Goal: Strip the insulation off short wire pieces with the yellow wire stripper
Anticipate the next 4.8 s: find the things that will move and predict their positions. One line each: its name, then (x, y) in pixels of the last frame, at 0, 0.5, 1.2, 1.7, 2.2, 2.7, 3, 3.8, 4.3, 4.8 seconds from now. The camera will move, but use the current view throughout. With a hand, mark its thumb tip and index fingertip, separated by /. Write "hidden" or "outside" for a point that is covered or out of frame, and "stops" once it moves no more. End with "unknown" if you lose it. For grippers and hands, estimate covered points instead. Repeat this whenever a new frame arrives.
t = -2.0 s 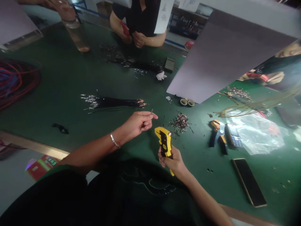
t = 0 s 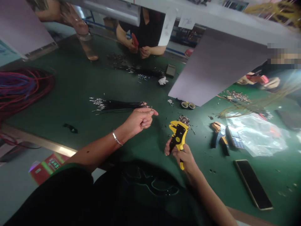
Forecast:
yellow and black wire stripper: (178, 139) (171, 147) (169, 147) (169, 148) (168, 149) (162, 152) (165, 147) (164, 154) stops
short black wire piece: (151, 109) (154, 113) (155, 115) (155, 115) (155, 115) (155, 118) (155, 118) (156, 120) (155, 120) (158, 124)
left hand: (154, 113)/(157, 115) (157, 117)/(160, 119) (158, 121)/(160, 121) (157, 121)/(160, 122) (157, 120)/(160, 122) (157, 120)/(159, 123) (157, 121)/(159, 124) (157, 122)/(158, 126) (157, 122)/(157, 125) (160, 126)/(158, 130)
right hand: (172, 154)/(169, 143) (169, 166)/(161, 153) (167, 166)/(160, 155) (165, 165)/(161, 157) (162, 164)/(162, 161) (161, 167)/(159, 161) (162, 162)/(161, 156) (166, 170)/(162, 165) (167, 168)/(162, 161) (170, 170)/(169, 167)

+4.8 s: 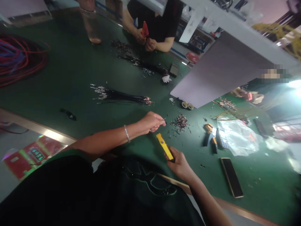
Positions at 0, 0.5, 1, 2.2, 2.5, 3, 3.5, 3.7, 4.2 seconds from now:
yellow and black wire stripper: (166, 149) (176, 159) (188, 152) (197, 136) (203, 129) (207, 131) stops
short black wire piece: (164, 120) (168, 122) hidden (176, 110) hidden hidden hidden hidden (173, 110)
left hand: (165, 122)/(164, 125) (169, 125)/(167, 128) (170, 115)/(170, 120) (179, 115)/(181, 117) (181, 117)/(182, 118) (177, 115)/(179, 116) (177, 113)/(178, 114) stops
right hand: (170, 163)/(170, 160) (173, 177)/(170, 168) (184, 167)/(183, 158) (189, 149)/(188, 136) (192, 142)/(192, 129) (194, 144)/(193, 130) (198, 144)/(196, 129) (198, 143)/(196, 129) (200, 146)/(196, 132)

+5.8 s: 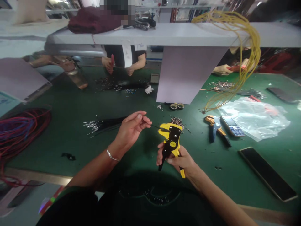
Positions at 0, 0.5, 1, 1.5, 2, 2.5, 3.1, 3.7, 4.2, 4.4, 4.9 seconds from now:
left hand: (142, 116)/(145, 114) (142, 116)/(145, 114) (142, 116)/(146, 116) (143, 118)/(146, 117) (146, 120)/(149, 119) (130, 146)/(130, 155) (124, 150)/(123, 161) (131, 141)/(132, 143) (145, 138)/(137, 143) (146, 131)/(143, 138) (143, 120)/(147, 120)
right hand: (167, 162)/(160, 147) (168, 161)/(162, 149) (168, 160)/(164, 151) (167, 160)/(165, 154) (164, 157)/(165, 152) (164, 155)/(164, 151) (164, 156)/(164, 152) (164, 156)/(164, 152) (164, 156)/(164, 151) (165, 157)/(165, 152) (163, 160)/(162, 154)

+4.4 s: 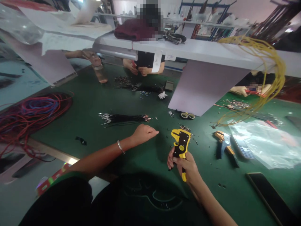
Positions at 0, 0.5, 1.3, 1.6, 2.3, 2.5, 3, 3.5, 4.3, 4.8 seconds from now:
yellow and black wire stripper: (182, 148) (179, 149) (164, 155) (163, 155) (166, 150) (165, 151) (165, 150) (166, 153) (166, 154) (166, 150)
left hand: (157, 131)/(152, 138) (157, 120)/(161, 121) (157, 126)/(161, 123) (158, 127)/(162, 126) (158, 129)/(162, 129) (158, 129)/(161, 130) stops
right hand: (173, 158)/(173, 154) (171, 161)/(170, 155) (161, 169)/(160, 164) (162, 169)/(160, 165) (162, 163)/(162, 159) (162, 165)/(161, 160) (161, 163)/(160, 157) (160, 166)/(160, 159) (162, 169)/(160, 160) (163, 167)/(161, 157)

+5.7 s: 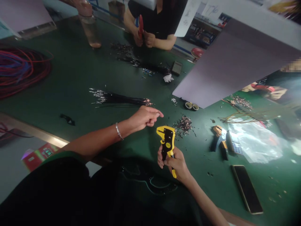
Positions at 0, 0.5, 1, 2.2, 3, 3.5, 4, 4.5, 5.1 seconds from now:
yellow and black wire stripper: (168, 145) (202, 148) (177, 143) hidden (171, 154) stops
short black wire piece: hidden hidden hidden hidden (178, 135) (173, 137) (178, 142) (182, 143) (185, 148)
left hand: (160, 116)/(163, 118) (159, 107)/(162, 109) (159, 107)/(164, 109) (172, 131)/(172, 132) (181, 122)/(184, 121) (159, 128)/(162, 125) unknown
right hand: (165, 164)/(162, 151) (193, 165)/(193, 152) (172, 158)/(170, 145) (152, 162)/(147, 146) (181, 142)/(177, 141) (185, 145)/(182, 145) (180, 145)/(175, 145) (185, 146)/(181, 148) (191, 150)/(189, 154)

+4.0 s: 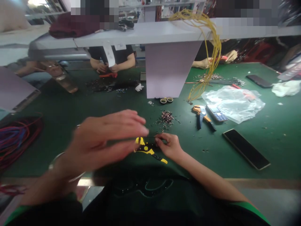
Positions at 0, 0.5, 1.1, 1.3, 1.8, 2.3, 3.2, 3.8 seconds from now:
right hand: (157, 138)/(153, 140) (157, 137)/(157, 140) (161, 138)/(162, 142) (165, 133)/(166, 137) (160, 137)/(160, 136) (160, 136)/(161, 136) (161, 138)/(159, 140) (165, 133)/(164, 136)

